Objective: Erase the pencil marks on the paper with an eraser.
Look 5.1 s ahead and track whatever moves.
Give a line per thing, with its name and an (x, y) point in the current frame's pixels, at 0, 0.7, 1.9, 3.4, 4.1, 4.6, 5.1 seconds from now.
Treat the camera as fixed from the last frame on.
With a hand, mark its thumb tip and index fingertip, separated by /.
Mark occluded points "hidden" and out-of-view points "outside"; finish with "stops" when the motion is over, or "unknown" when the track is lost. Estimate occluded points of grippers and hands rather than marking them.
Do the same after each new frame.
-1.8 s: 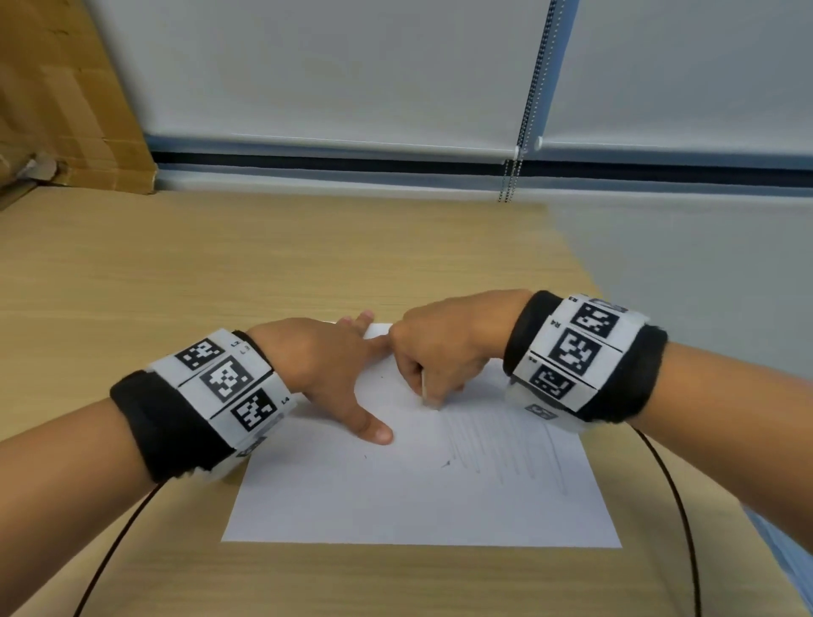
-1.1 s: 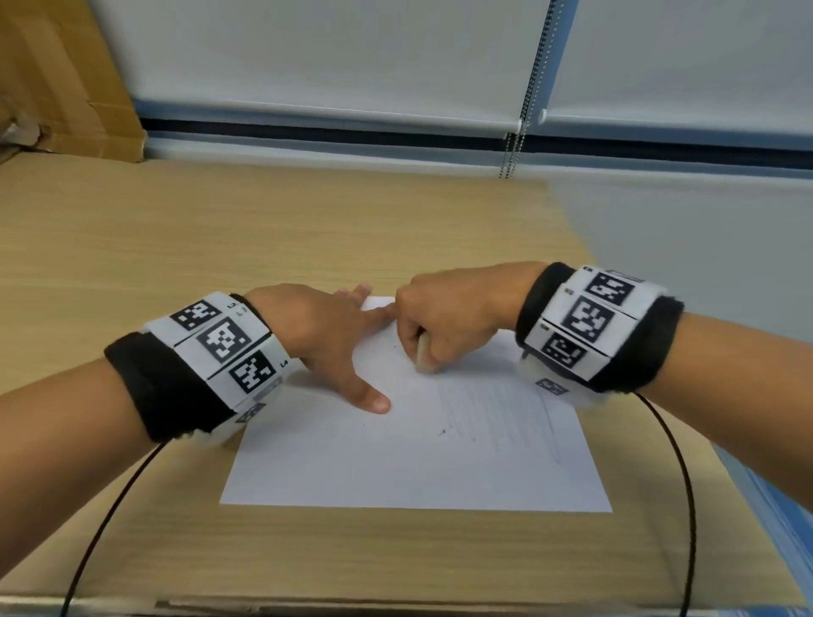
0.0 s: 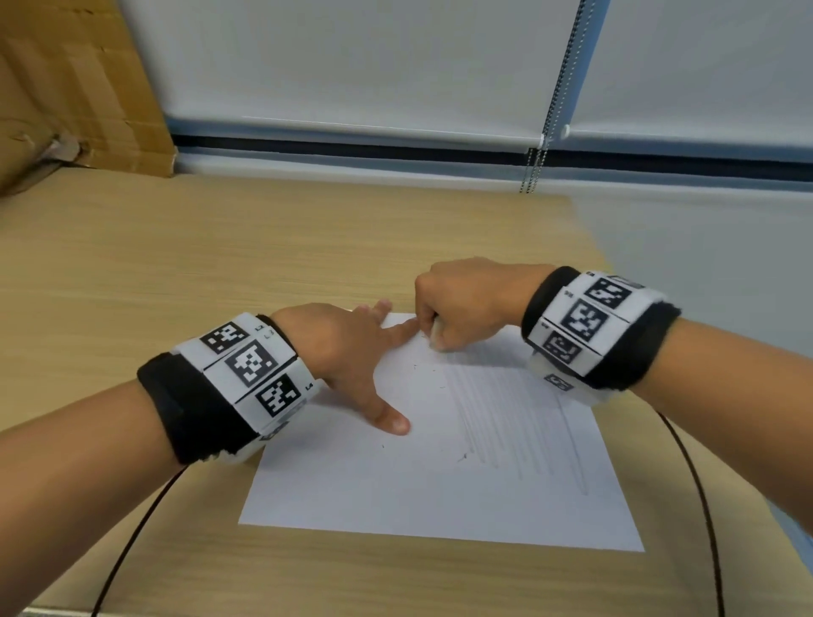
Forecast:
small white eraser: (437, 333) (451, 351) (460, 408) (442, 335) (443, 372) (459, 417) (462, 426)
left hand: (398, 435)/(417, 317) (398, 436)/(415, 319) (396, 436)/(414, 319) (411, 468)/(432, 331) (409, 468)/(436, 338) (408, 469)/(430, 335) (408, 470)/(430, 334)
right hand: (439, 337)/(441, 345) (452, 356)/(454, 362) (470, 397)/(472, 414) (442, 338)/(446, 344) (442, 374)/(445, 382) (451, 422)/(458, 425) (458, 430)/(463, 438)

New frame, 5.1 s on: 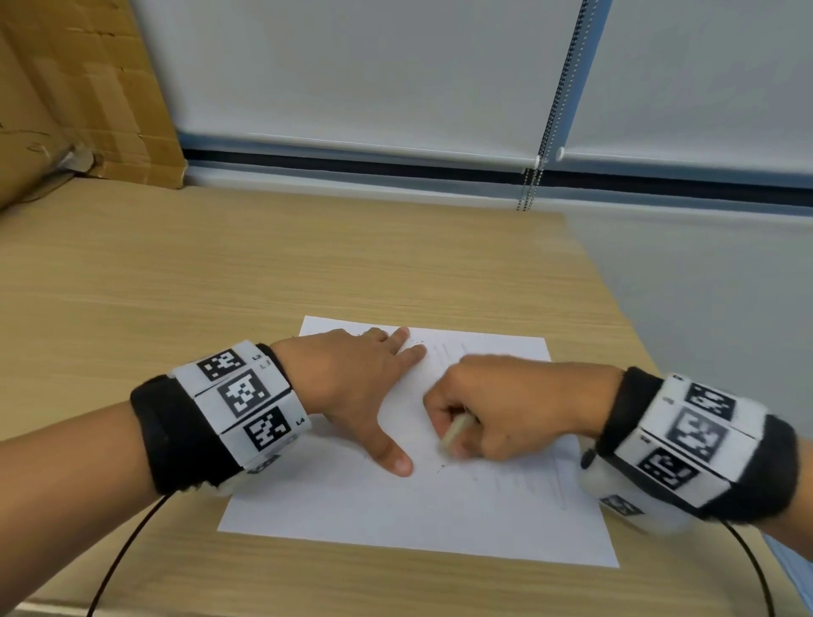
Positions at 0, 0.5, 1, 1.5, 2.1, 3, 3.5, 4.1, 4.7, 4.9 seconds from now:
small white eraser: (455, 433) (470, 419) (442, 344) (450, 351) (455, 357) (456, 387) (458, 401) (466, 426) (475, 409) (544, 459)
right hand: (450, 437)/(455, 445) (463, 433)/(467, 431) (435, 353)/(445, 351) (445, 358)/(453, 354) (447, 367)/(457, 361) (452, 397)/(457, 395) (452, 415)/(461, 413) (461, 433)/(472, 434) (471, 411)/(485, 419) (520, 466)/(539, 470)

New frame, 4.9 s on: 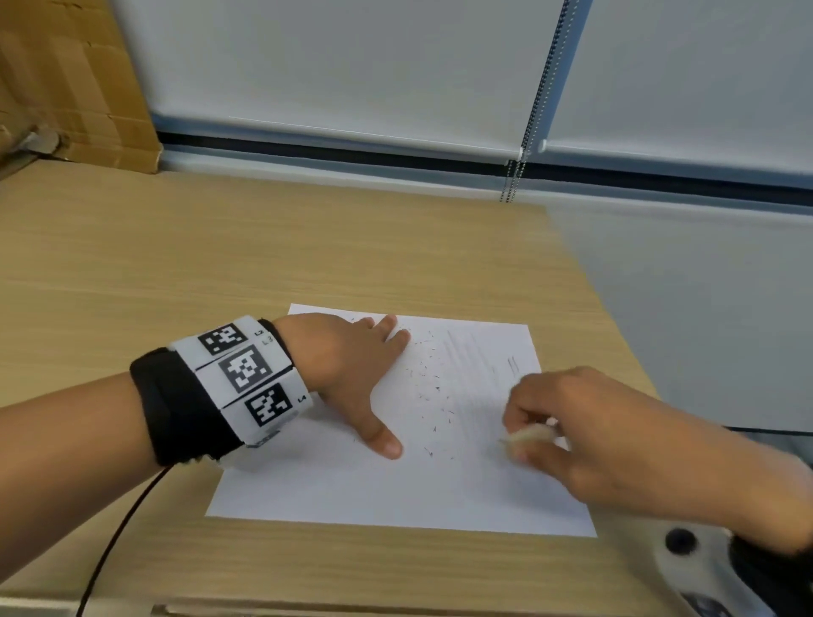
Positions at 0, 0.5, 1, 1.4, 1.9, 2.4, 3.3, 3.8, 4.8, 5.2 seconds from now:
small white eraser: (528, 436) (552, 509) (552, 513) (554, 513) (554, 507) (480, 319) (453, 328) (464, 320) (453, 359) (449, 360)
left hand: (389, 456)/(405, 326) (459, 567)/(508, 447) (501, 494)/(514, 401) (497, 423)/(484, 345) (439, 414)/(428, 329) (429, 422)/(434, 314) stops
right hand: (506, 444)/(523, 447) (531, 521)/(497, 463) (537, 553)/(498, 472) (537, 525)/(503, 441) (522, 506)/(500, 456) (463, 325)/(477, 327) (440, 333)/(469, 343) (445, 327)/(473, 337) (440, 364)/(472, 369) (439, 366)/(462, 370)

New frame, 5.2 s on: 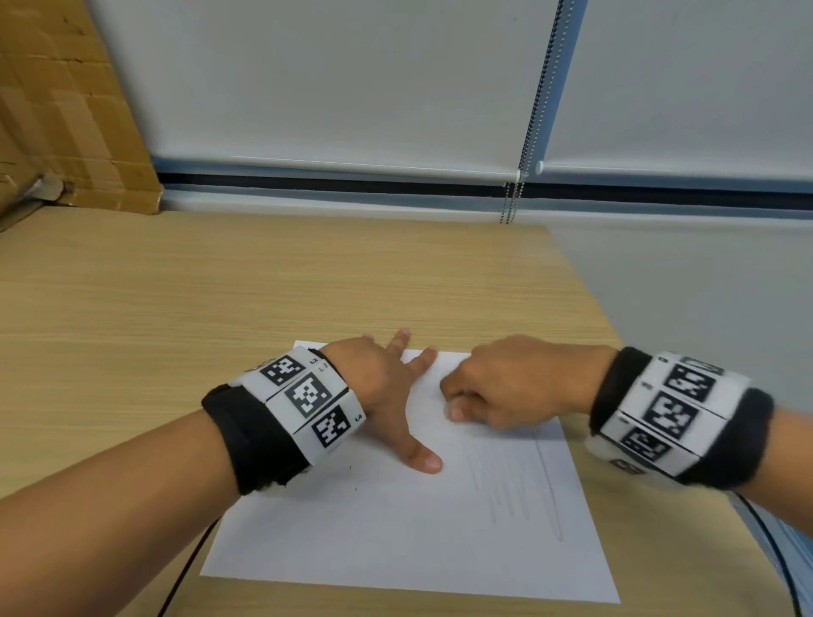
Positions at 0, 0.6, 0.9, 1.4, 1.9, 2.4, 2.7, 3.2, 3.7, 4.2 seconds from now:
small white eraser: (455, 402) (470, 453) (476, 458) (487, 460) (503, 508) (474, 412) (475, 415) (493, 446) (471, 374) (470, 388)
left hand: (434, 472)/(434, 348) (432, 472)/(433, 347) (433, 473)/(433, 348) (432, 474)/(432, 346) (446, 532)/(458, 378) (448, 533)/(453, 367) (446, 526)/(435, 365) (446, 525)/(435, 361) (447, 526)/(438, 363) (445, 527)/(449, 362)
right hand: (445, 408)/(469, 412) (460, 458)/(486, 456) (463, 470)/(490, 468) (476, 469)/(504, 463) (488, 515)/(518, 512) (459, 423)/(474, 421) (466, 427)/(493, 429) (482, 465)/(498, 457) (456, 386)/(477, 388) (459, 398)/(484, 400)

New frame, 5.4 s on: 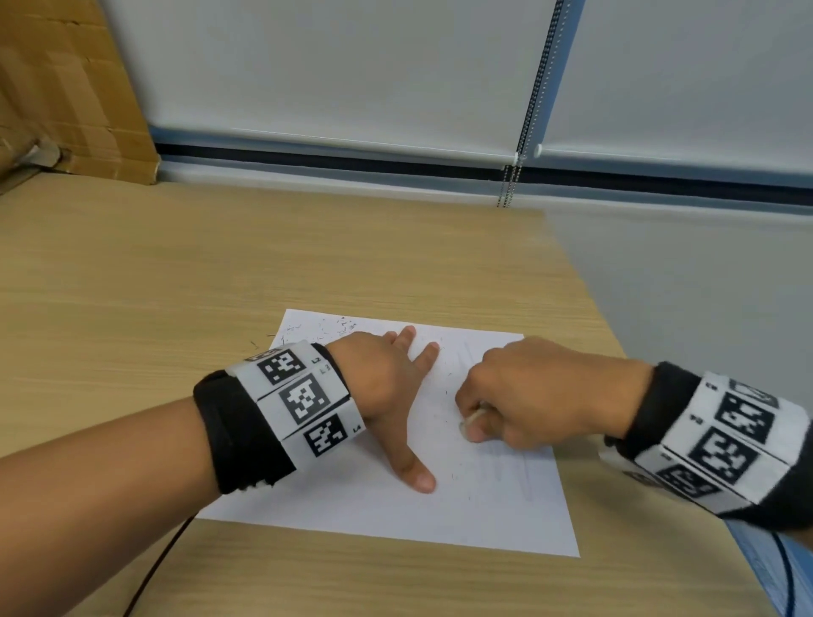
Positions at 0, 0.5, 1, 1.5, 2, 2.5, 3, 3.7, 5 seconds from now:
small white eraser: (471, 421) (463, 426) (456, 340) (443, 325) (468, 347) (468, 326) (467, 357) (467, 369) (481, 415)
left hand: (422, 488)/(438, 337) (422, 486)/(430, 334) (421, 489)/(434, 336) (420, 487)/(431, 334) (457, 443)/(424, 350) (455, 445)/(448, 329) (446, 455)/(447, 327) stops
right hand: (464, 426)/(496, 424) (449, 440)/(470, 435) (444, 352)/(464, 354) (434, 330)/(456, 335) (456, 352)/(479, 355) (454, 336)/(469, 337) (453, 364)/(472, 366) (456, 376)/(473, 374) (472, 422)/(499, 420)

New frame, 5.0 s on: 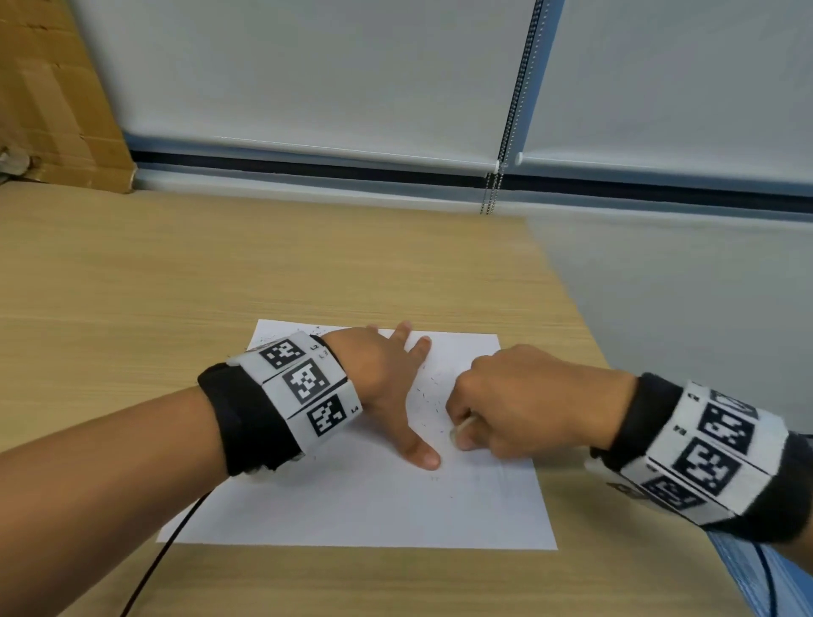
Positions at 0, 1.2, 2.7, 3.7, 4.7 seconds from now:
small white eraser: (462, 427) (465, 376) (469, 421) (471, 362) (490, 429)
right hand: (453, 435)/(481, 432) (453, 382)/(475, 379) (464, 425)/(488, 423) (459, 370)/(483, 372) (476, 440)/(497, 431)

